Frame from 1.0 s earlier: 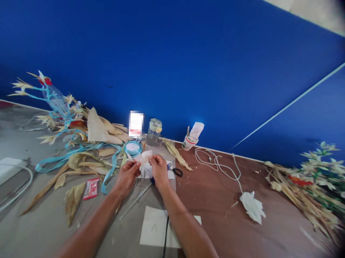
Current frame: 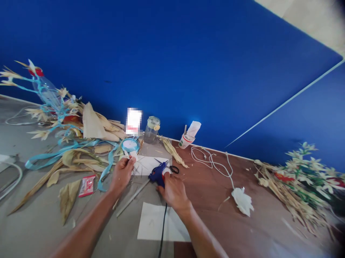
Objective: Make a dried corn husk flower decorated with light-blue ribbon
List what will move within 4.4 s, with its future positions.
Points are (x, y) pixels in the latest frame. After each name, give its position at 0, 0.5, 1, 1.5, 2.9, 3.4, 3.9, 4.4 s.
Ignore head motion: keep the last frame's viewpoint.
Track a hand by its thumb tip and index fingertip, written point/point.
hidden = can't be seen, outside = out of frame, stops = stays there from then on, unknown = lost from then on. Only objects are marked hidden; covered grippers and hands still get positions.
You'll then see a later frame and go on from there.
small pale corn husk piece: (133, 156) (133, 156) (133, 156) (134, 157) (132, 158) (129, 155) (126, 154) (130, 155)
dark blue hot glue gun: (158, 175) (169, 180) (151, 196) (149, 199) stops
black-handled scissors: (168, 168) (168, 168) (168, 168) (160, 169) (174, 148) (141, 163) (127, 167) (152, 169)
left hand: (136, 158)/(132, 167) (135, 157)/(132, 166) (136, 158)/(132, 167) (136, 158)/(131, 168) (136, 157)/(133, 161) (134, 157)/(128, 159) (130, 155)/(128, 161) (133, 155)/(128, 161)
right hand: (160, 187)/(165, 179) (175, 195)/(175, 192) (165, 197)/(164, 198) (174, 170)/(170, 168) (173, 151)/(174, 145) (146, 167)/(144, 160) (133, 177)/(132, 161) (163, 172)/(148, 167)

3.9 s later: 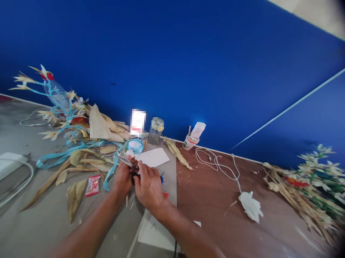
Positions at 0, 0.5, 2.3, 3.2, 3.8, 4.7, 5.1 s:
small pale corn husk piece: (130, 154) (135, 156) (140, 160) (141, 161) (142, 161) (141, 162) (147, 165)
black-handled scissors: (132, 168) (157, 170) (150, 175) (148, 175) (149, 176) (149, 176) (171, 162)
left hand: (134, 155)/(132, 162) (138, 155)/(133, 161) (143, 160)/(140, 168) (143, 161)/(141, 169) (144, 161)/(142, 170) (144, 161)/(141, 169) (147, 163)/(145, 169)
right hand: (137, 177)/(137, 161) (167, 173)/(152, 167) (147, 184)/(146, 176) (146, 183)/(144, 175) (148, 183)/(145, 176) (144, 185)/(146, 179) (162, 169)/(162, 160)

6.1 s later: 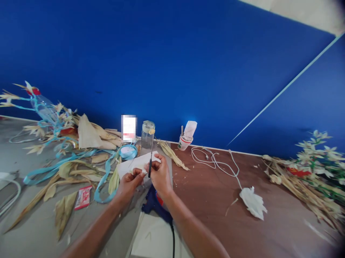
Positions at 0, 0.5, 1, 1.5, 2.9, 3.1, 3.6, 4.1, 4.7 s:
small pale corn husk piece: (143, 171) (129, 166) (128, 168) (128, 168) (134, 172) (135, 173) (142, 170) (138, 172) (139, 171)
black-handled scissors: (150, 163) (139, 174) (134, 176) (135, 177) (153, 161) (151, 164) (157, 161) (151, 164) (150, 165)
left hand: (145, 173)/(144, 178) (131, 165)/(129, 170) stops
right hand: (146, 164)/(154, 155) (136, 179)/(134, 169) (133, 185)/(131, 173) (135, 185)/(132, 172) (145, 167)/(147, 159) (144, 170)/(148, 161) (148, 166)/(154, 158) (142, 171)/(147, 162) (141, 171)/(147, 162)

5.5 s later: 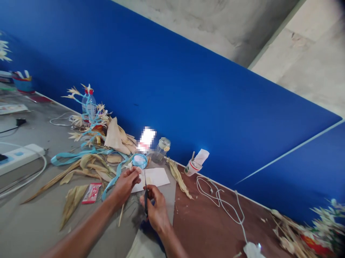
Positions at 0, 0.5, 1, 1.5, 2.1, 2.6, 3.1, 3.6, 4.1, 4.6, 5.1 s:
small pale corn husk piece: (137, 171) (139, 172) (139, 172) (138, 172) (137, 171) (136, 170) (139, 170) (143, 172) (144, 175) (146, 181) (147, 182)
black-handled scissors: (146, 191) (145, 191) (144, 192) (144, 192) (143, 193) (143, 193) (157, 185) (160, 173) (158, 173) (164, 172) (164, 172)
left hand: (143, 169)/(139, 172) (144, 170)/(140, 175) (144, 170)/(140, 175) (143, 169)/(140, 176) (142, 170)/(138, 174) (141, 169)/(137, 174) (143, 169)/(142, 172) (146, 171)/(145, 174) (148, 173)/(147, 178) stops
right hand: (142, 197)/(142, 190) (142, 196)/(141, 190) (142, 195)/(141, 191) (141, 195)/(139, 191) (140, 197)/(139, 193) (140, 198)/(138, 194) (153, 186)/(151, 181) (158, 180)/(157, 176) (154, 180)/(152, 171) (147, 178)/(148, 177) (151, 178)/(151, 181)

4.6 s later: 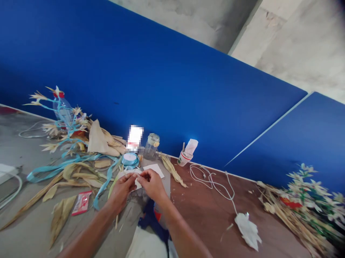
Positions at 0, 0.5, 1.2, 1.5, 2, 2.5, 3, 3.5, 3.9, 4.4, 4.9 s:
small pale corn husk piece: (137, 181) (139, 182) (146, 184) (145, 179) (144, 178) (140, 183) (141, 182) stops
left hand: (140, 175)/(140, 175) (140, 175)/(140, 177) (147, 187)/(144, 189) (143, 179)/(141, 183) (144, 179)/(141, 183) (142, 176)/(139, 179) (143, 177)/(141, 180) (144, 179)/(141, 180) (145, 180)/(142, 183) stops
right hand: (138, 177)/(140, 176) (143, 177)/(143, 180) (150, 185)/(152, 188) (147, 177)/(148, 181) (144, 178)/(145, 183) (144, 183)/(139, 183) (142, 182)/(143, 185) (144, 182)/(143, 184) (145, 182)/(143, 184) (147, 183)/(144, 184) (160, 174)/(156, 176)

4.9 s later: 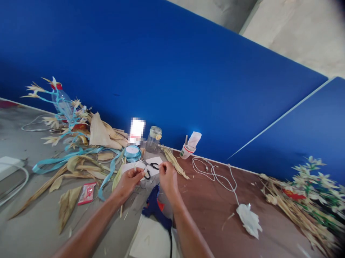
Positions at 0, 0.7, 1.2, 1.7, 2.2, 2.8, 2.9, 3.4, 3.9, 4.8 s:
small pale corn husk piece: (144, 172) (147, 172) (146, 173) (146, 173) (147, 173) (142, 169) (141, 169) (144, 172) (146, 173) (139, 165)
left hand: (147, 172)/(144, 176) (147, 172)/(144, 176) (147, 172)/(145, 173) (147, 172)/(144, 175) (147, 172)/(145, 176) (145, 171)/(143, 174) (145, 170)/(142, 173) (147, 173)/(145, 175) (148, 173)/(146, 176) (141, 169)/(145, 166)
right hand: (162, 166)/(159, 168) (148, 172)/(147, 172) (147, 174)/(146, 178) (150, 175)/(147, 176) (149, 175)/(147, 178) (153, 173)/(151, 176) (155, 169)/(155, 176) (146, 174)/(146, 173) (150, 173)/(148, 176) (154, 168)/(154, 171)

